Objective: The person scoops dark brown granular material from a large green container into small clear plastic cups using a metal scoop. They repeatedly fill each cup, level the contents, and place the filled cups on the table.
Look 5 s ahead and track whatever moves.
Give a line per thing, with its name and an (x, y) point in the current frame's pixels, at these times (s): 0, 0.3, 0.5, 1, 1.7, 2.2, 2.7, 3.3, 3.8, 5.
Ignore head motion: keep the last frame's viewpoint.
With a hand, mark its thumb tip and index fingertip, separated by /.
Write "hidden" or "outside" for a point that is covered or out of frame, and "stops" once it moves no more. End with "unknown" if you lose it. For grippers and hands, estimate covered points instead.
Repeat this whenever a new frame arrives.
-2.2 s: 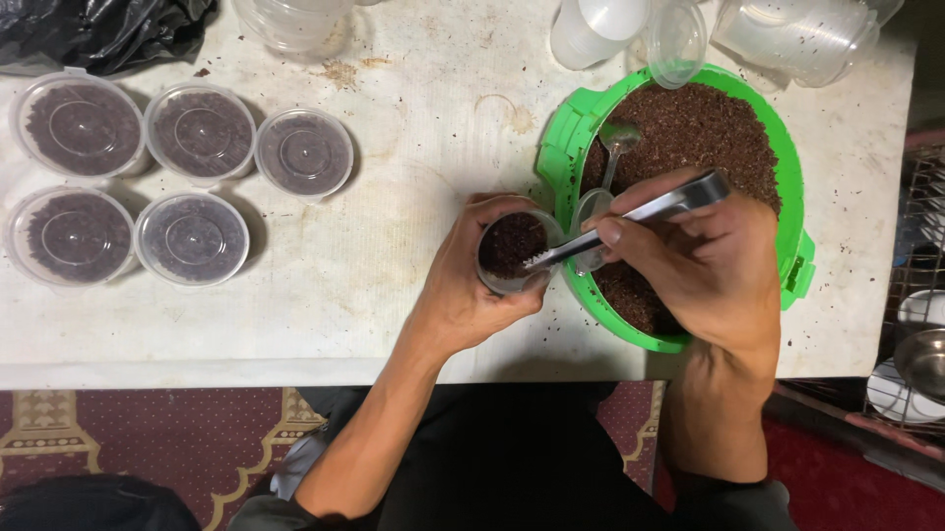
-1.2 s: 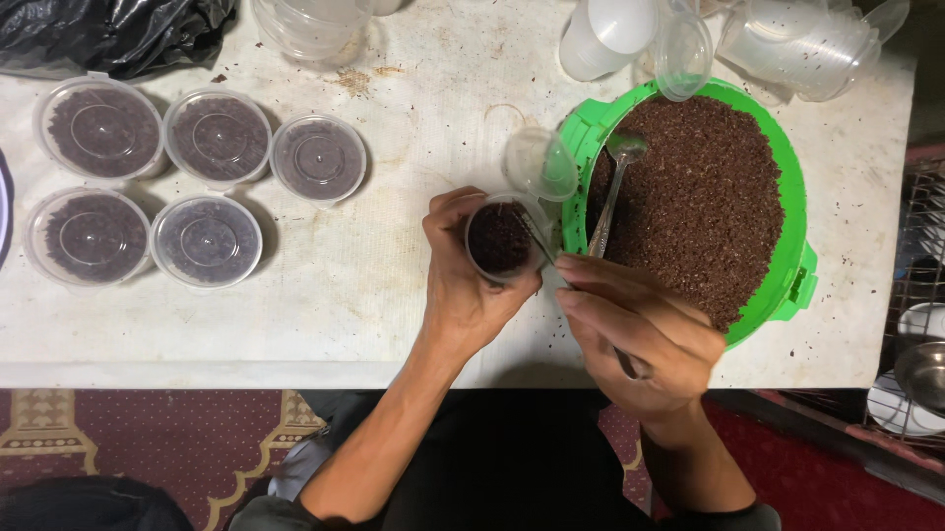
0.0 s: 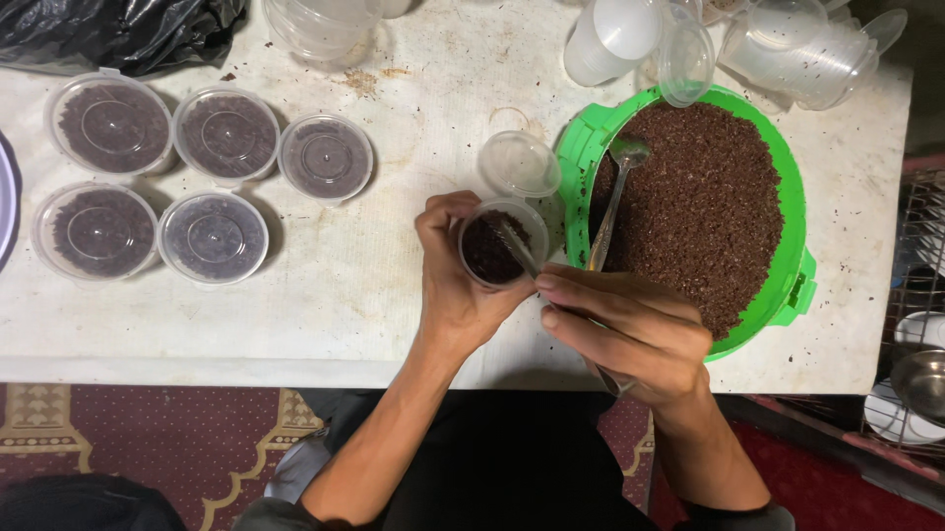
metal tongs: (561, 307) (564, 305) (568, 307) (576, 301) (575, 298) (568, 310) (617, 249) (605, 260) (661, 244) (631, 250)
left hand: (550, 264)/(464, 211) (536, 254)/(481, 202) (540, 264)/(480, 201) (537, 261)/(489, 204) (536, 264)/(487, 183) (541, 264)/(494, 184) (538, 261)/(513, 191) (532, 271)/(519, 198) (530, 273)/(531, 240) (516, 286)/(503, 197)
right hand: (554, 335)/(538, 332) (582, 364)/(542, 327) (572, 355)/(542, 326) (571, 332)/(548, 319) (572, 316)/(553, 316) (584, 363)/(547, 340) (631, 246)/(641, 237) (608, 258)/(620, 247) (662, 237)/(679, 229) (626, 243)/(640, 238)

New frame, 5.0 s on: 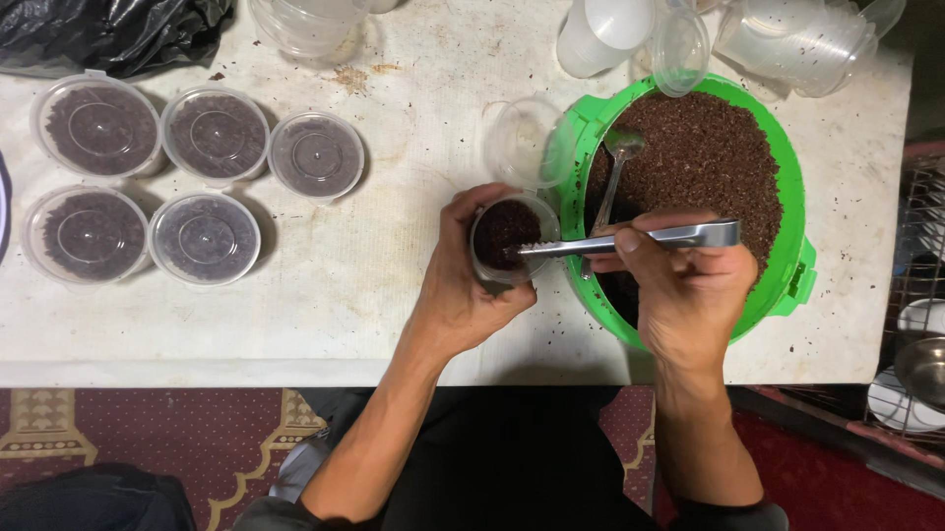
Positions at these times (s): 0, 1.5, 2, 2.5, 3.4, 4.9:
small clear plastic cup with hinged lid: (512, 236) (516, 241) (633, 223) (737, 199) (701, 198) (711, 199)
metal tongs: (628, 242) (643, 257) (830, 341) (768, 310) (841, 346) (815, 289)
left hand: (513, 281)/(497, 191) (541, 269)/(497, 211) (645, 264)/(647, 171) (724, 234)/(755, 156) (694, 238)/(714, 152) (704, 242)/(721, 154)
right hand: (622, 235)/(637, 230) (647, 248)/(664, 241) (810, 328)/(857, 332) (745, 304)/(771, 295) (834, 334)/(852, 342) (809, 284)/(790, 331)

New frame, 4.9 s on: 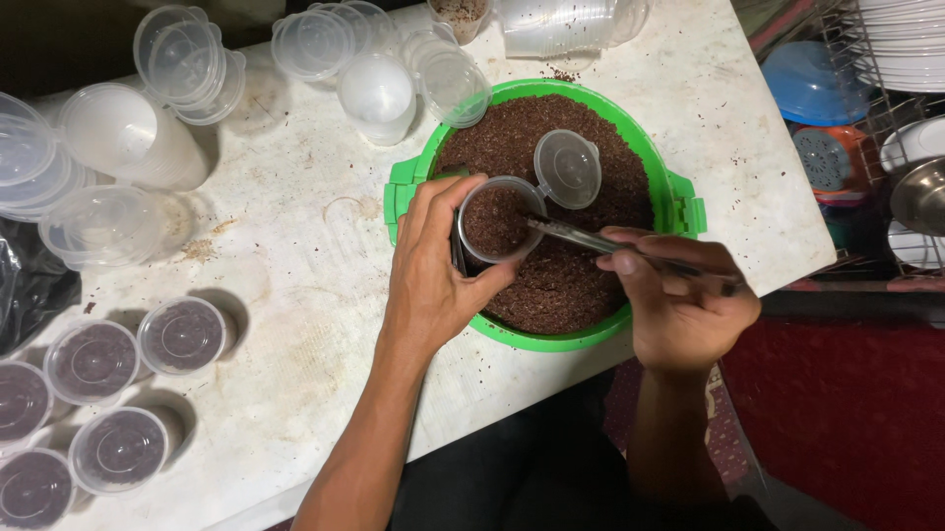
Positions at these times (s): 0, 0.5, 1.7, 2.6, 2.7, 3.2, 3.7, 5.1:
small clear plastic cup with hinged lid: (501, 220) (502, 224) (514, 226) (513, 227) (515, 228) (520, 234) (520, 234) (386, 273)
metal tongs: (632, 252) (604, 247) (612, 306) (704, 292) (726, 282) (655, 261) (631, 260) (561, 258)
left hand: (520, 256)/(484, 181) (515, 262)/(486, 185) (531, 261)/(506, 185) (528, 264)/(502, 185) (532, 266)/(507, 186) (536, 271)/(514, 192) (534, 277)/(512, 192) (416, 328)/(368, 211)
right hand: (624, 251)/(631, 299) (595, 241)/(613, 231) (595, 309)/(604, 294) (684, 277)/(703, 282) (709, 262)/(734, 277) (630, 259)/(650, 291) (623, 255)/(646, 259) (562, 259)/(596, 238)

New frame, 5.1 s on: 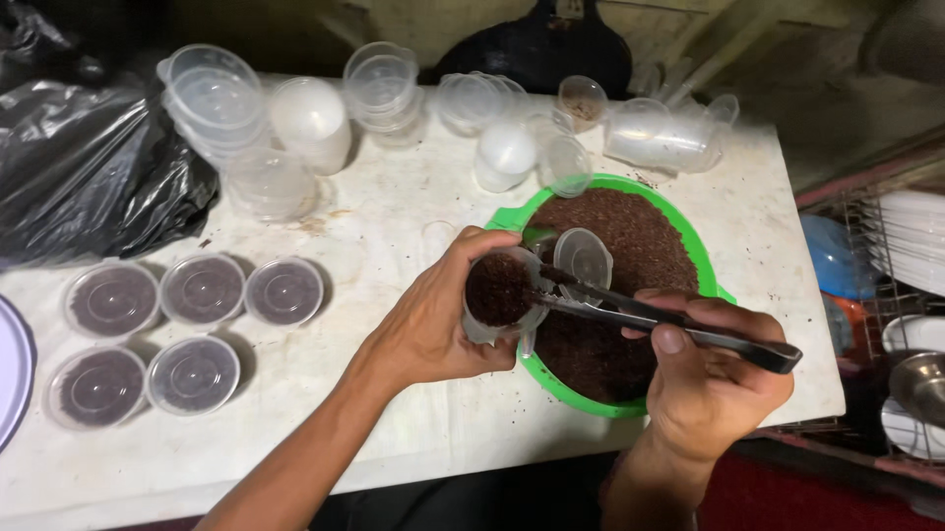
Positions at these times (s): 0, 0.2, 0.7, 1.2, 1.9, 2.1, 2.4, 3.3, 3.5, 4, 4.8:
small clear plastic cup with hinged lid: (503, 292) (474, 293) (463, 294) (460, 292) (471, 298) (491, 309) (490, 306) (482, 294) stops
metal tongs: (661, 323) (623, 320) (539, 328) (553, 337) (569, 331) (581, 337) (567, 341) (577, 339) (575, 341) (579, 326) (564, 346)
left hand: (504, 348)/(516, 238) (483, 342)/(470, 232) (480, 338)/(444, 219) (485, 331)/(440, 218) (507, 339)/(452, 219) (517, 345)/(470, 221) (520, 343)/(469, 220) (508, 327)/(459, 214) stops
right hand: (664, 324)/(696, 315) (619, 321)/(649, 315) (525, 331)/(547, 329) (541, 346)/(562, 341) (546, 333)/(569, 334) (556, 335)/(580, 333) (547, 340)/(569, 341) (548, 341)/(571, 337) (552, 340)/(575, 338) (559, 325)/(580, 322) (544, 347)/(562, 346)

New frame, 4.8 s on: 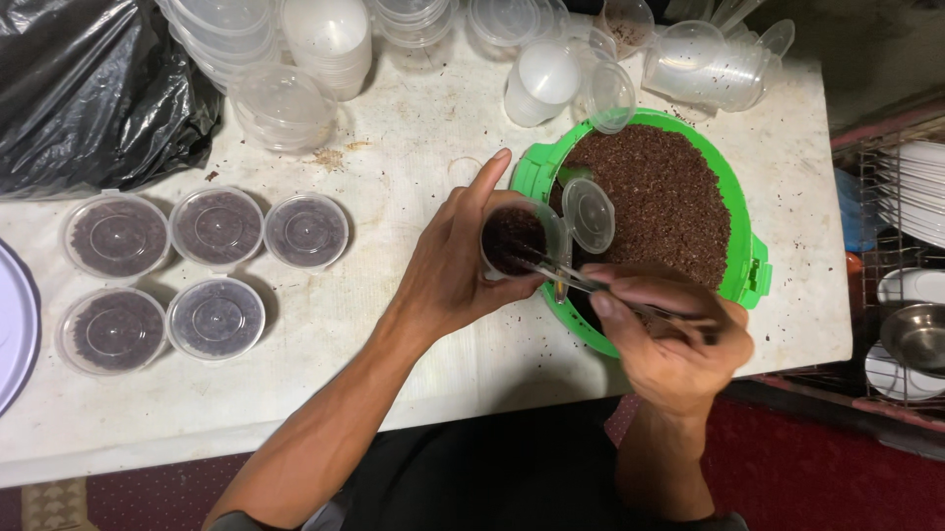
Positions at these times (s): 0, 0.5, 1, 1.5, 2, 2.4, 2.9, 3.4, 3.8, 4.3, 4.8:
metal tongs: (613, 295) (621, 279) (616, 309) (623, 303) (626, 287) (603, 278) (622, 286) (597, 295) (621, 302) (633, 287) (629, 284)
right hand: (590, 296)/(611, 294) (597, 275)/(613, 282) (594, 296)/(604, 296) (597, 296)/(619, 295) (608, 276)/(620, 287) (582, 267)/(597, 271) (603, 278)/(614, 283) (571, 285)/(587, 289) (600, 292)/(618, 297) (611, 276)/(629, 280) (610, 275)/(626, 279)

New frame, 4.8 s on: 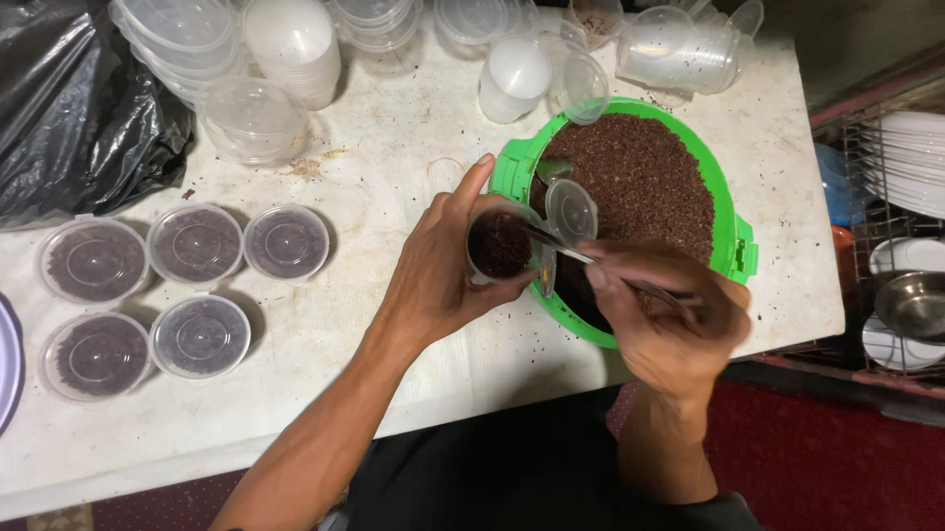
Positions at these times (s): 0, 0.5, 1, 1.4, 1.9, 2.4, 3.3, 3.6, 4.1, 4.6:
small clear plastic cup with hinged lid: (505, 243) (506, 241) (510, 243) (505, 241) (506, 242) (507, 238) (614, 205) (602, 205) (583, 207) (590, 216)
metal tongs: (608, 271) (624, 291) (593, 275) (601, 298) (616, 273) (691, 287) (689, 305) (656, 293) (681, 284) (756, 267)
left hand: (534, 277)/(486, 161) (533, 274)/(485, 159) (537, 275)/(493, 162) (533, 273)/(483, 162) (535, 277)/(487, 156) (536, 274)/(485, 158) (624, 236)/(600, 140) (630, 242)/(573, 138) (615, 245)/(550, 140) (617, 259)/(570, 151)
right hand: (589, 264)/(604, 267) (599, 278)/(615, 285) (569, 263)/(582, 270) (574, 294)/(597, 297) (594, 263)/(615, 271) (667, 276)/(710, 281) (667, 303)/(684, 290) (637, 292)/(646, 280) (665, 279)/(675, 273) (747, 249)/(770, 258)

